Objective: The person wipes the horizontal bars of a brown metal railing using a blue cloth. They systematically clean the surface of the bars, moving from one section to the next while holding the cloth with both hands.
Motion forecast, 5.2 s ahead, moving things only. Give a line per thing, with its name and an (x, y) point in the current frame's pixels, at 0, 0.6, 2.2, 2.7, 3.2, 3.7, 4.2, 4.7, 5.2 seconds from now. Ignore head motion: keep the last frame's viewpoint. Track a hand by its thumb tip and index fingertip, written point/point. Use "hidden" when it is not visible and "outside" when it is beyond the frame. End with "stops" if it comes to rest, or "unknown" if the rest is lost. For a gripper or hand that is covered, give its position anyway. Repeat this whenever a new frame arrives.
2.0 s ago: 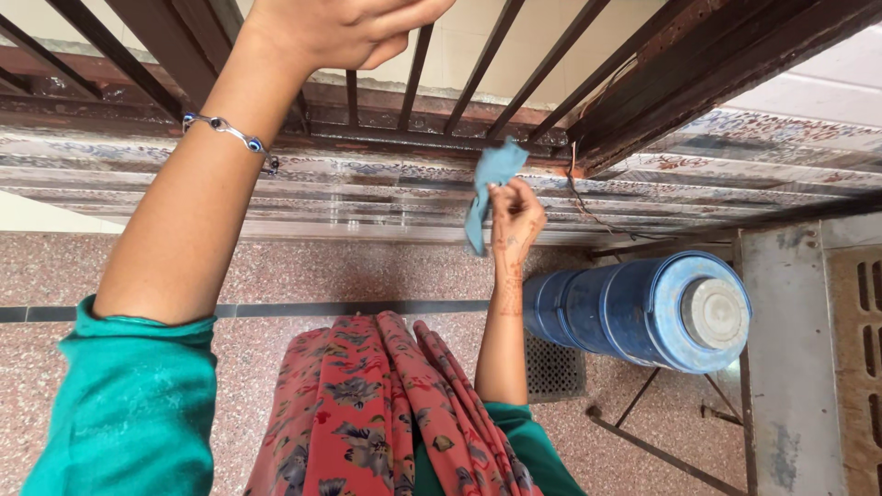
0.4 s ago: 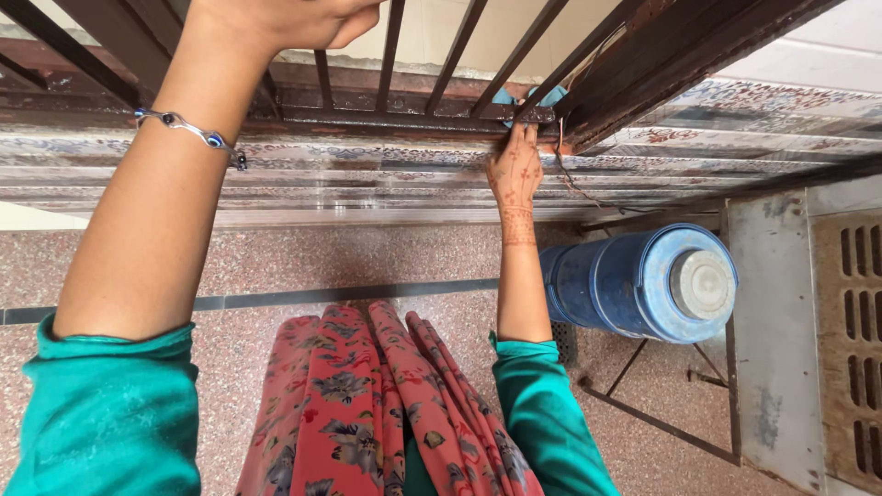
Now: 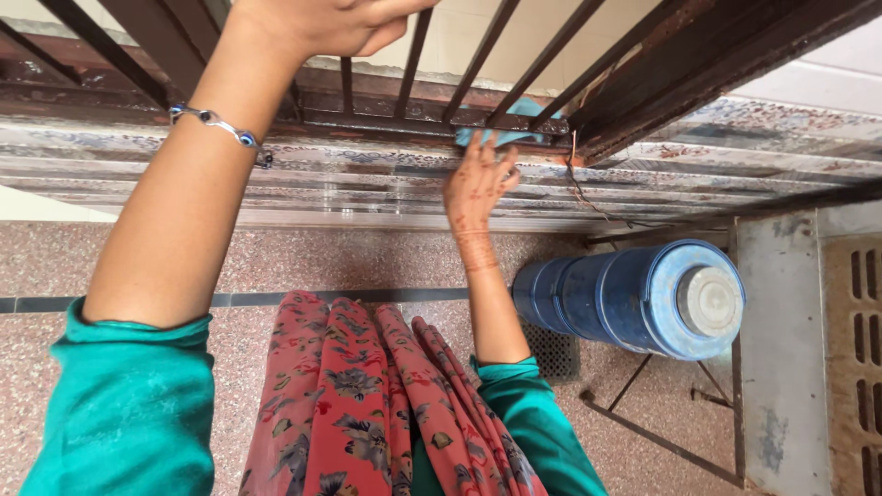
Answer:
blue cloth: (502, 121) (348, 92) (467, 98) (341, 96) (227, 106) (290, 130) (241, 132) outside outside
right hand: (467, 173)/(482, 128) (333, 154)/(317, 111) (420, 159)/(436, 118) (319, 169)/(322, 124) (257, 137)/(246, 93) (304, 133)/(317, 91) (244, 131)/(241, 112) (219, 14)/outside (181, 4)/outside

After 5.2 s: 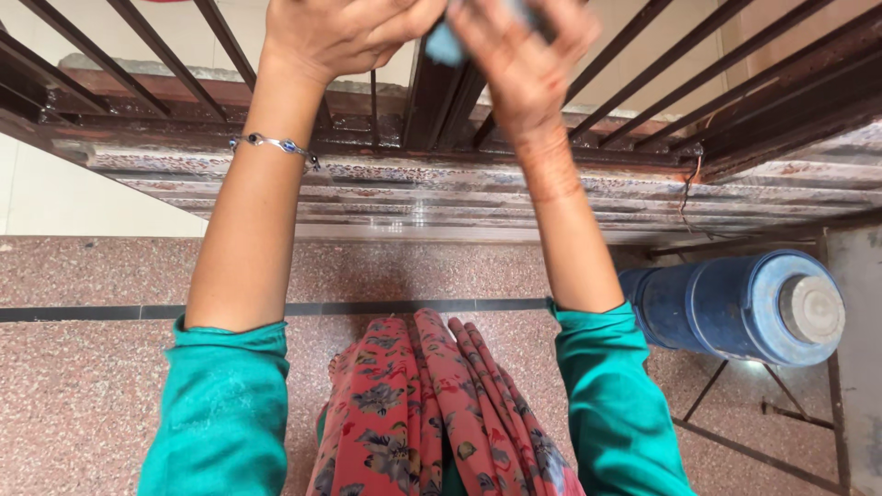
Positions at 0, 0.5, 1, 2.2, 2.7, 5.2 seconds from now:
blue cloth: (452, 39) (428, 87) (452, 153) (400, 16) (378, 68) outside
left hand: (393, 9)/outside outside (323, 29)/(353, 3) (286, 32)/outside (289, 43)/outside outside
right hand: (478, 44)/(464, 19) (437, 97)/(415, 86) (468, 162)/(446, 148) (378, 24)/(400, 31) (366, 81)/(389, 58) outside

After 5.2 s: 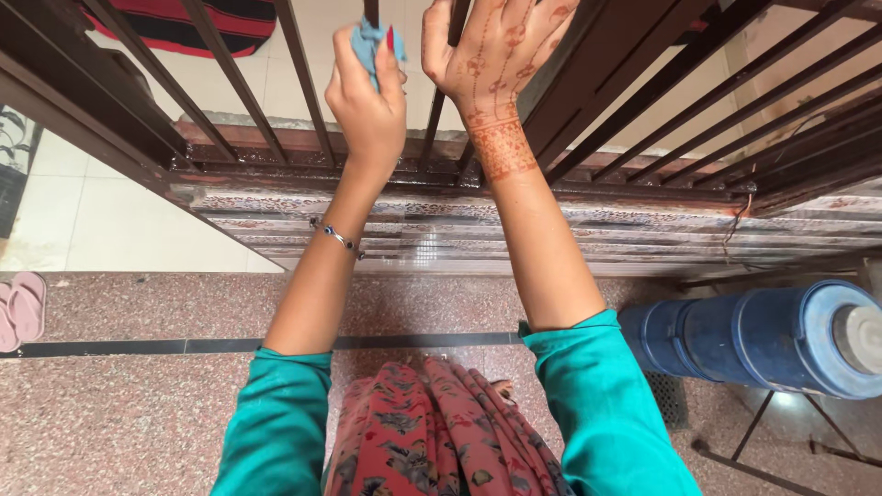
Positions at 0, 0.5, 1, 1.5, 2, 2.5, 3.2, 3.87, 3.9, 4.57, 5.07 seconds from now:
blue cloth: (373, 48) (382, 132) (359, 129) (336, 126) (165, 90) (228, 68) (130, 118) (202, 109) (205, 117) (171, 109) (146, 103)
left hand: (383, 40)/(372, 30) (383, 142)/(374, 125) unknown

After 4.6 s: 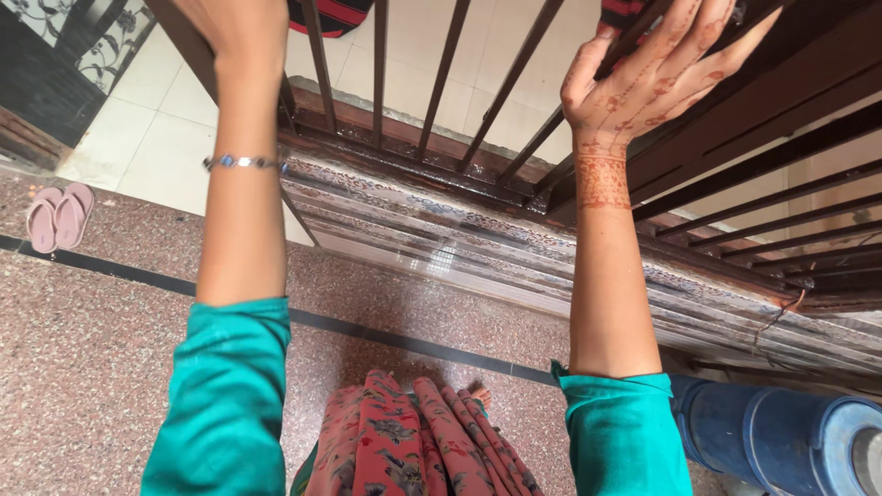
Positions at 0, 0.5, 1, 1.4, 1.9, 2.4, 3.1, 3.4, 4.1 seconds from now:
blue cloth: (291, 75) (269, 64) (264, 120) (284, 96) (277, 125) (333, 128) (542, 184) (482, 161) (318, 106)
right hand: (606, 42)/outside (607, 42)/outside (624, 37)/(708, 5) (623, 46)/outside (612, 43)/(674, 19) (605, 35)/(651, 23) (604, 38)/(656, 21) (607, 41)/(660, 23) (625, 45)/outside

